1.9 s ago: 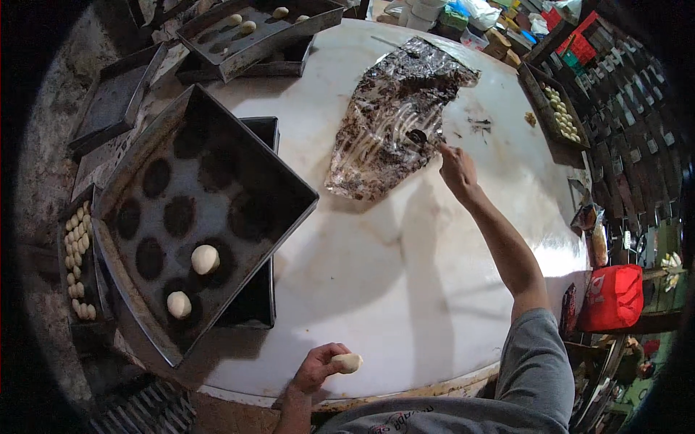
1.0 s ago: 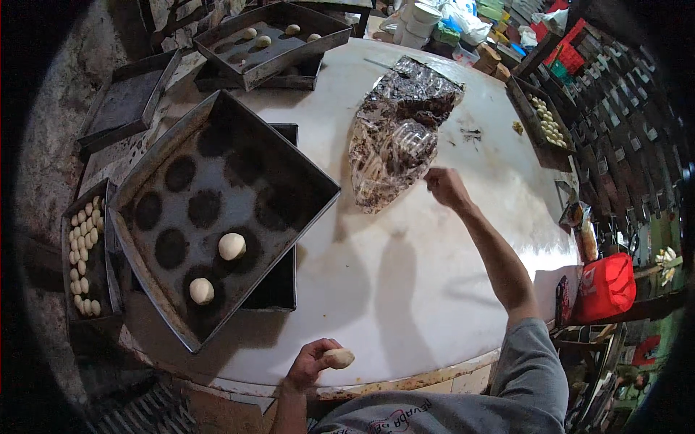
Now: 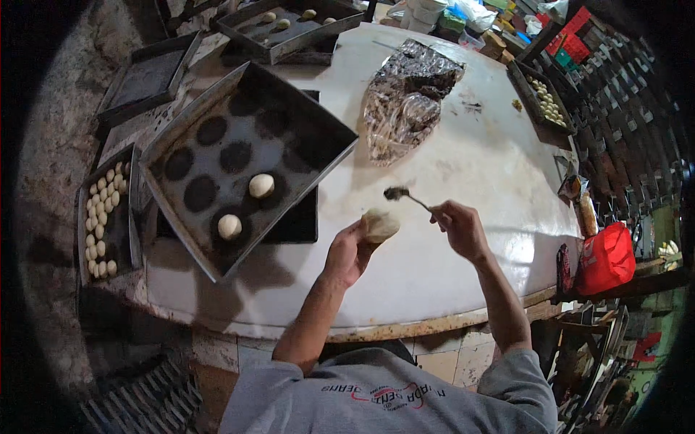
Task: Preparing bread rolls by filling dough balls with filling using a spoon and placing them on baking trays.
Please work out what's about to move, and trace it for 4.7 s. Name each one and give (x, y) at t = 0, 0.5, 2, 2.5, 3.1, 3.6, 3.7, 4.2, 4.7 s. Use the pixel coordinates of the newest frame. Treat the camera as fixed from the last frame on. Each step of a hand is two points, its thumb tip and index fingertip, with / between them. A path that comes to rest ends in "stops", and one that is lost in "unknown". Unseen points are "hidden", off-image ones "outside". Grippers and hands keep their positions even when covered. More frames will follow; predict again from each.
metal spoon: (415, 200) (403, 241) (407, 197) stops
dough ball: (380, 225) (350, 268) (393, 337) (374, 365) (295, 350) (363, 283) (362, 258) (351, 271) (337, 288)
dough ball: hidden hidden hidden hidden (114, 201) (114, 201) (114, 201) (114, 201) (131, 192)
left hand: (364, 222)/(378, 219) (329, 261)/(348, 260) (383, 340)/(395, 329) (379, 376)/(379, 362) (285, 361)/(287, 349) (253, 341)/(261, 321) (230, 340)/(242, 323) (122, 269)/(130, 258) (132, 196)/(129, 188)
right hand: (440, 216)/(431, 215) (422, 247)/(416, 244) (393, 358)/(407, 350) (381, 386)/(387, 377) (307, 353)/(312, 346) (350, 282)/(361, 271) (354, 261)/(364, 254) (376, 261)/(384, 256) (335, 284)/(342, 268)

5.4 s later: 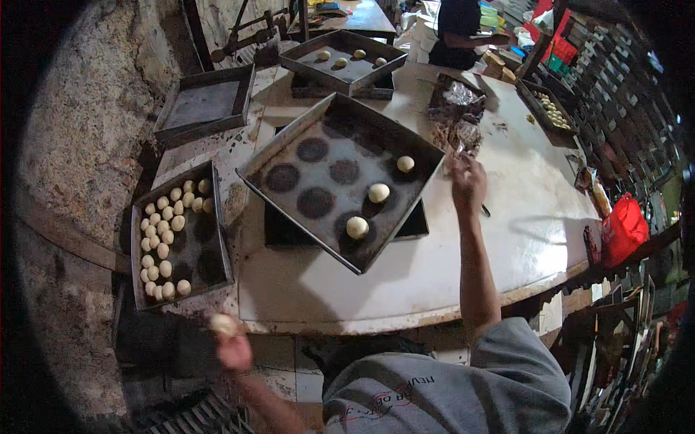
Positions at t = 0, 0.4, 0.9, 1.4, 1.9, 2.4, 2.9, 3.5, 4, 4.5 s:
metal spoon: (484, 208) (484, 208) (484, 208) (479, 171) (459, 132) (475, 120) (456, 133) (458, 123) (460, 113) (433, 114)
plastic sheet with chocolate filling: (457, 117) (457, 117) (457, 117) (457, 117) (457, 117) (457, 117) (457, 117) (450, 132) (450, 132) (445, 138)
dough ball: (224, 324) (424, 327) (453, 297) (463, 264) (454, 260) (455, 261) (449, 261) (459, 263) (456, 262) (464, 262)
left hand: (218, 337)/(215, 317) (417, 329)/(421, 321) (441, 304)/(441, 294) (445, 275)/(446, 266) (440, 268)/(444, 267) (442, 267)/(446, 267) (434, 270)/(440, 268) (446, 271)/(450, 268) (444, 270)/(449, 268) (451, 269)/(458, 271)
right hand: (451, 165)/(457, 162) (439, 314)/(429, 299) (471, 223)/(476, 214) (488, 178)/(485, 175) (466, 136)/(460, 133) (475, 128)/(472, 128) (466, 134)/(458, 130) (460, 147)/(456, 148) (471, 114)/(470, 116) (442, 115)/(443, 116)

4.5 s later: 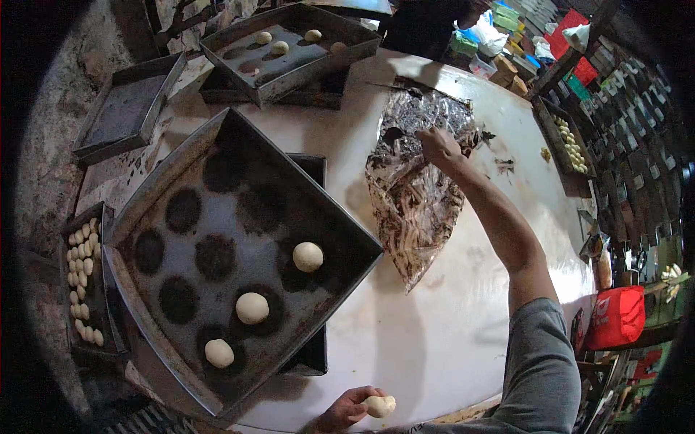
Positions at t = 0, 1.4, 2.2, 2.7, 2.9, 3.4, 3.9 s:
metal spoon: (408, 133) (393, 345) (351, 386) stops
plastic sheet with chocolate filling: (419, 176) (422, 158) stops
dough ball: (379, 406) (333, 417) outside outside outside outside outside
left hand: (359, 406)/(376, 401) (310, 426)/(327, 415) outside outside outside outside outside
right hand: (422, 138)/(424, 138) (413, 360)/(410, 359) outside outside outside outside outside

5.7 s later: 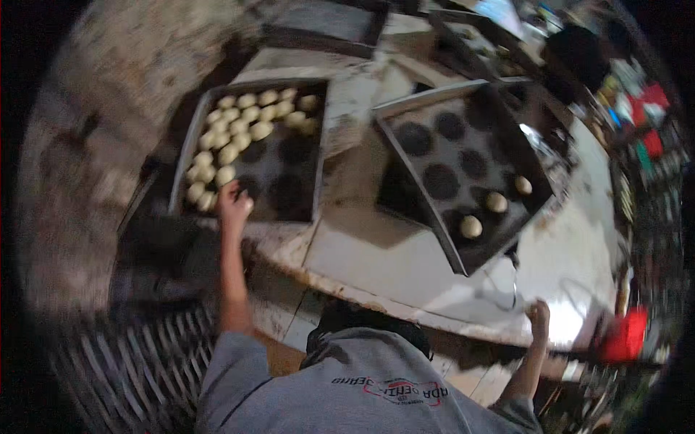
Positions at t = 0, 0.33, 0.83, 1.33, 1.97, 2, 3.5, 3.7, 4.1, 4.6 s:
metal spoon: (515, 282) (515, 282) (522, 275) (529, 267) (478, 154) (472, 154) (541, 382) (549, 348) (568, 266) (569, 202)
plastic sheet with chocolate filling: (546, 146) (546, 146) (546, 146) (546, 146) (546, 146) (546, 146) (546, 146) (546, 146) (546, 146) (557, 175)
dough ball: (533, 309) (518, 227) (456, 177) (456, 177) (458, 178) (457, 175) (449, 179) stops
dough ball: (243, 203) (249, 201) (243, 201) (453, 367) (406, 323) (398, 318) (518, 391) (524, 385) (531, 334) (519, 325)
left hand: (252, 192)/(243, 181) (259, 205)/(249, 195) (225, 198)/(241, 185) (447, 364)/(457, 351) (408, 325)/(415, 313) (401, 321)/(409, 309) (512, 387)/(518, 383) (516, 386)/(518, 384) (522, 323)/(524, 329) (510, 316)/(510, 324)
right hand: (539, 306)/(540, 300) (529, 233)/(537, 211) (524, 249)/(533, 244) (523, 279)/(522, 276) (460, 167)/(477, 163) (457, 168)/(473, 163) (528, 386)/(529, 377) (538, 356)/(536, 347) (560, 283)/(560, 274) (570, 210)/(567, 205)

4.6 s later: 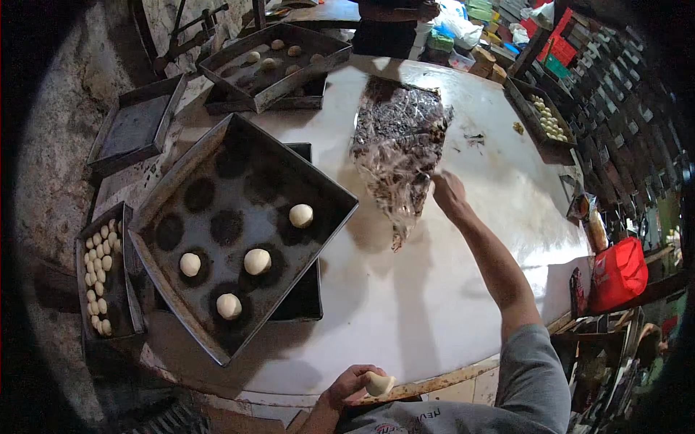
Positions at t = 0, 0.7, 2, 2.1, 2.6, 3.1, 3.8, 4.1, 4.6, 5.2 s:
metal spoon: (428, 177) (438, 138) (480, 207) (483, 215) (446, 144) (420, 145) (424, 111) (414, 118) (413, 106) (412, 103)
plastic sheet with chocolate filling: (400, 152) (411, 155) (409, 140) (409, 140) (409, 140) (409, 140) (409, 140) (409, 140) (399, 128) (396, 130)
dough ball: (379, 383) (390, 373) (425, 221) (417, 220) (417, 291) (413, 337) (413, 343) (412, 340) (405, 336) (406, 340)
left hand: (366, 372)/(379, 377) (382, 365)/(390, 371) (426, 224)/(423, 216) (417, 220)/(416, 213) (420, 292)/(418, 284) (413, 340)/(417, 334) (405, 344)/(412, 340) (412, 342)/(415, 336) (398, 337)/(405, 333) (401, 333)/(406, 332)
right hand: (441, 184)/(435, 180) (443, 142)/(445, 143) (489, 227)/(485, 223) (490, 237)/(487, 232) (452, 150)/(452, 145) (424, 146)/(428, 153) (425, 110)/(426, 113) (426, 124)/(427, 124) (423, 112)/(424, 112) (425, 105)/(426, 106)

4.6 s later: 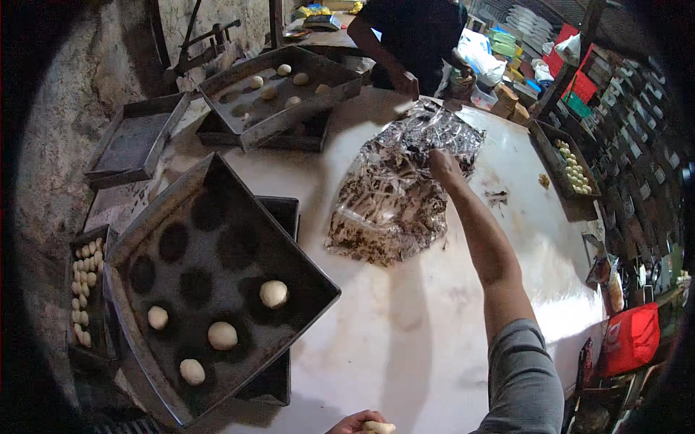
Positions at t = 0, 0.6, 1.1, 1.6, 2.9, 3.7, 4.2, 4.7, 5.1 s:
metal spoon: (425, 154) (423, 151) (425, 173) (426, 177) (410, 166) (452, 206) (424, 423) (408, 314) (392, 334)
plastic sheet with chocolate filling: (404, 184) (401, 186) (410, 204) stops
dough ball: (379, 427) (380, 432) outside outside outside (388, 416) outside outside outside
left hand: (371, 429)/(380, 423) (374, 427)/(381, 423) outside outside outside (386, 417)/(393, 406) (364, 432)/(393, 428) outside outside
right hand: (436, 163)/(436, 162) (439, 154)/(440, 155) (435, 181)/(432, 181) (437, 185)/(433, 185) (426, 173)/(424, 172) (462, 217)/(460, 218) (462, 414)/(456, 418) (414, 327)/(415, 320) outside

